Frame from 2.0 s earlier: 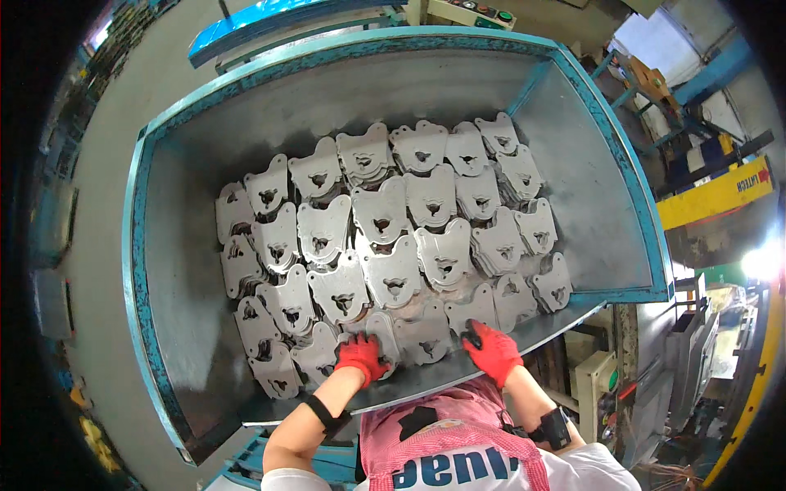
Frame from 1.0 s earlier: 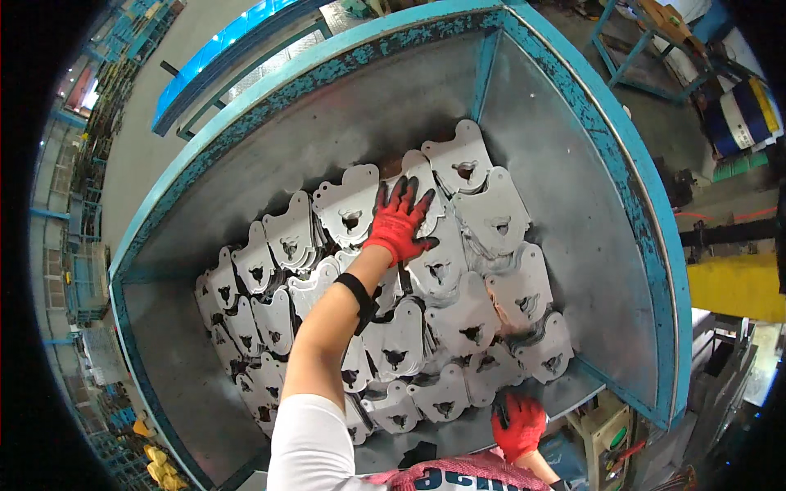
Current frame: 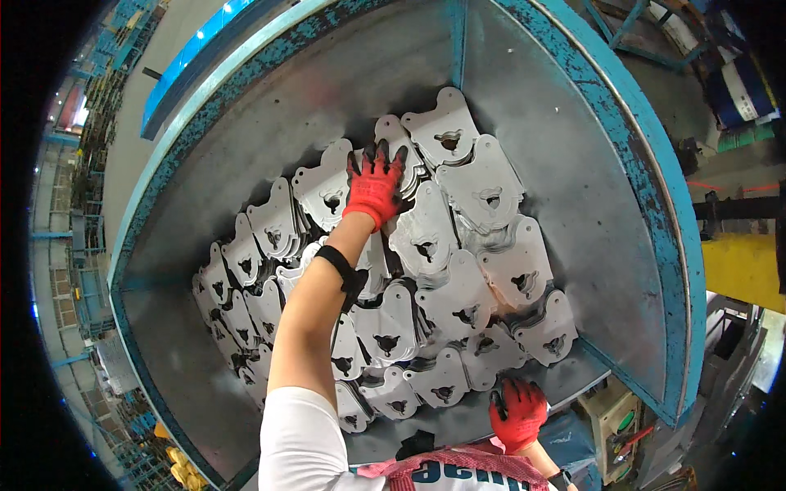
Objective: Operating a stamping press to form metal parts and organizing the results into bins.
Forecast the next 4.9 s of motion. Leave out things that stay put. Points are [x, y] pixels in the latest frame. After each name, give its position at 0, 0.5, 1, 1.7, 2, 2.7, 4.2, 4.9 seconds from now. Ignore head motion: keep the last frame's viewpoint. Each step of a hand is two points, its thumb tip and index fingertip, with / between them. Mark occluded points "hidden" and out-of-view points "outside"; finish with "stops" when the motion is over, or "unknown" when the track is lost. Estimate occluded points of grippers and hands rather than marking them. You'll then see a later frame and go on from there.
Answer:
left hand: [404, 201]/[401, 150] [496, 242]/[501, 186] [466, 230]/[464, 181] [324, 238]/[302, 196] [300, 252]/[276, 211] [275, 286]/[256, 242] [296, 327]/[277, 302] [482, 421]/[485, 400]
right hand: [494, 405]/[508, 379] [495, 400]/[507, 379] [498, 399]/[512, 376] [513, 392]/[523, 370] [515, 387]/[526, 365] [524, 386]/[533, 366] [517, 379]/[529, 360] [538, 458]/[548, 444]

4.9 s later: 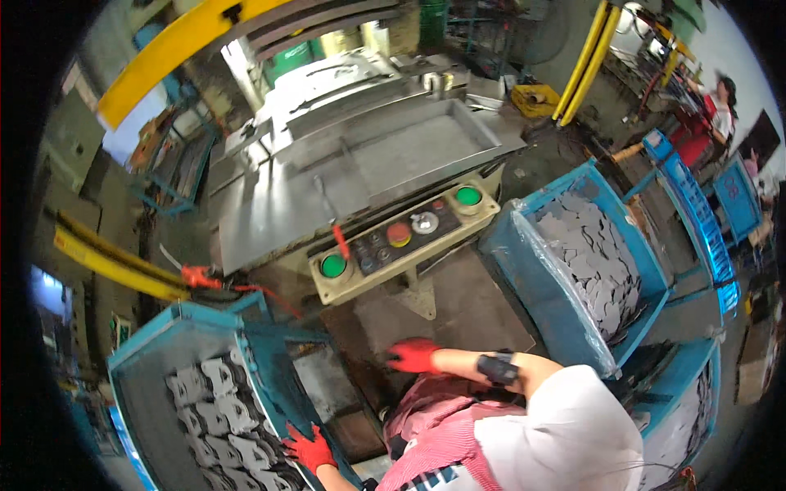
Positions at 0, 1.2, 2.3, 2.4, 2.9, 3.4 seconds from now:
stack of flat metal blanks: hidden hidden hidden [597, 237] [580, 253] [596, 234]
left hand: [317, 428]/[288, 426] [436, 173]/[434, 150] [590, 189]/[584, 198] [587, 189]/[584, 199] [580, 229]/[575, 235] [594, 218]/[591, 225]
right hand: [391, 366]/[388, 350] [556, 336]/[554, 341] [624, 269]/[616, 274] [623, 258]/[615, 264] [603, 257]/[599, 266] [610, 231]/[608, 231]

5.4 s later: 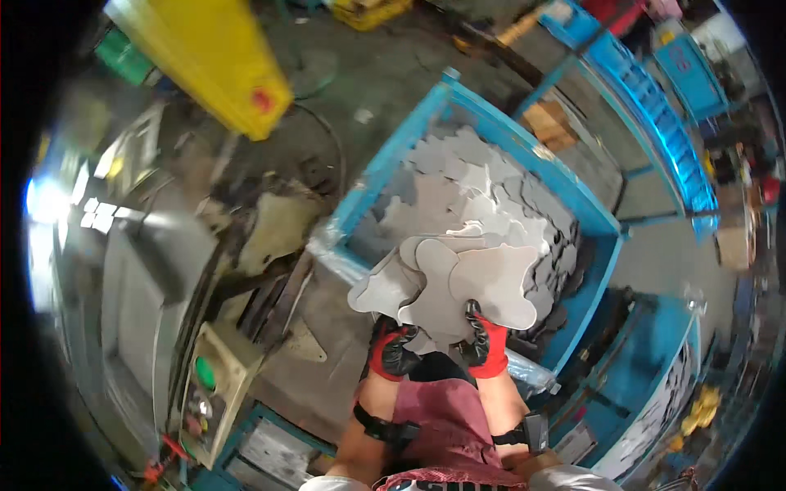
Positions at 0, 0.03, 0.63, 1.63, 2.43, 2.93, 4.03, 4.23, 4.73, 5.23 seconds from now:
stack of flat metal blanks: [442, 285] [432, 285] [178, 339] [140, 345] stops
stack of flat metal blanks: hidden hidden hidden hidden hidden [521, 279] [496, 238] [486, 236] [485, 243] [477, 250]
left hand: [400, 329]/[402, 310] [390, 335]/[392, 315] [179, 422]/[175, 413] [162, 381]/[144, 363] [252, 352]/[237, 302] [451, 321]/[447, 274] [472, 266]/[466, 278] [461, 273]/[460, 278] [448, 273]/[442, 275] [460, 280]/[446, 279]
right hand: [467, 313]/[470, 299] [458, 318]/[463, 301] [178, 401]/[159, 371] [371, 376]/[386, 351] [412, 390]/[428, 367] [490, 376]/[507, 350] [503, 233]/[523, 226] [486, 242]/[505, 231] [504, 245]/[523, 242] [492, 264]/[495, 265]

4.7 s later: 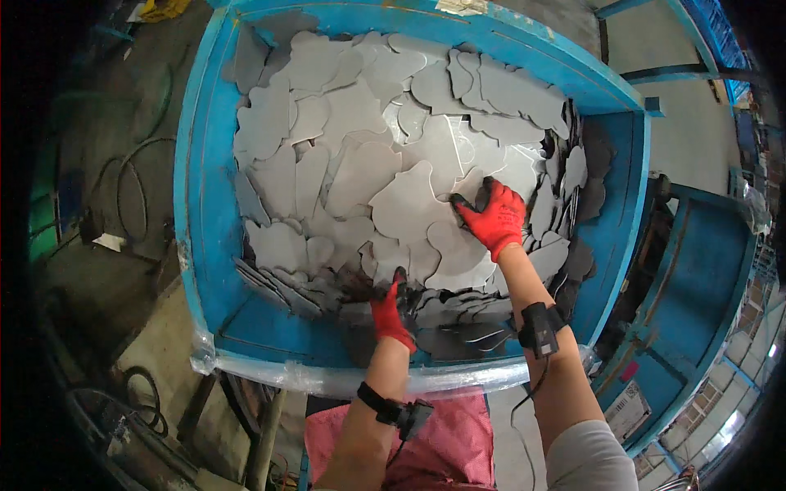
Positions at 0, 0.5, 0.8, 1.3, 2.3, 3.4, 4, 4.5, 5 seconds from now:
stack of flat metal blanks: [420, 223] [411, 242] [401, 250] [416, 261] [432, 273] outside outside outside outside
left hand: [390, 279]/[389, 275] [413, 278]/[398, 273] [396, 273]/[366, 266] [403, 273]/[366, 253] [404, 276]/[386, 248] outside unknown
right hand: [459, 204]/[493, 179] [447, 255]/[458, 238] [441, 252]/[454, 212] [440, 277]/[435, 257] [449, 284]/[452, 266] outside outside outside unknown

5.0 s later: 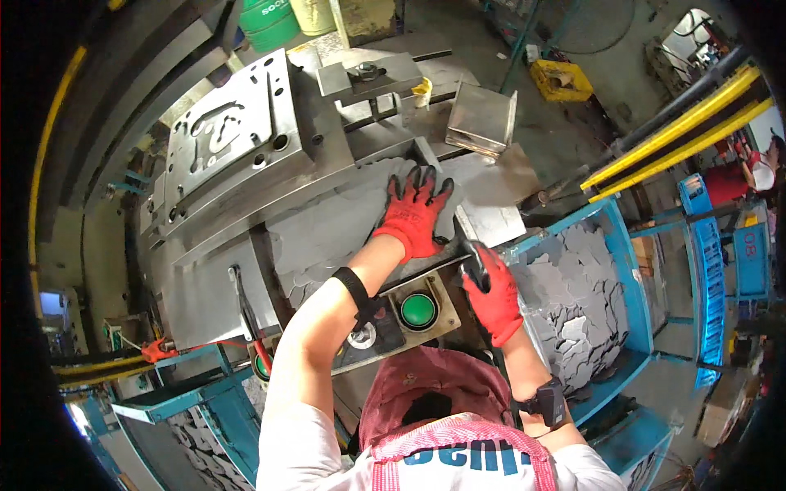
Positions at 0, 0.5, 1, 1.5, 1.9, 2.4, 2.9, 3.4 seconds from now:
stack of flat metal blanks: [387, 206] [392, 222] [411, 223] [411, 223] hidden hidden hidden hidden
left hand: [437, 245]/[447, 186] [404, 265]/[421, 232] [409, 248]/[408, 206] [527, 324]/[529, 299] [510, 287]/[522, 268] [500, 282]/[507, 273] [507, 283]/[520, 269] [504, 282]/[512, 274]
right hand: [465, 277]/[477, 245] [516, 321]/[530, 303] [507, 353]/[518, 338] [549, 344]/[554, 340] [531, 306]/[544, 308] [525, 307]/[538, 307] [530, 306]/[532, 299] [512, 312]/[518, 303]

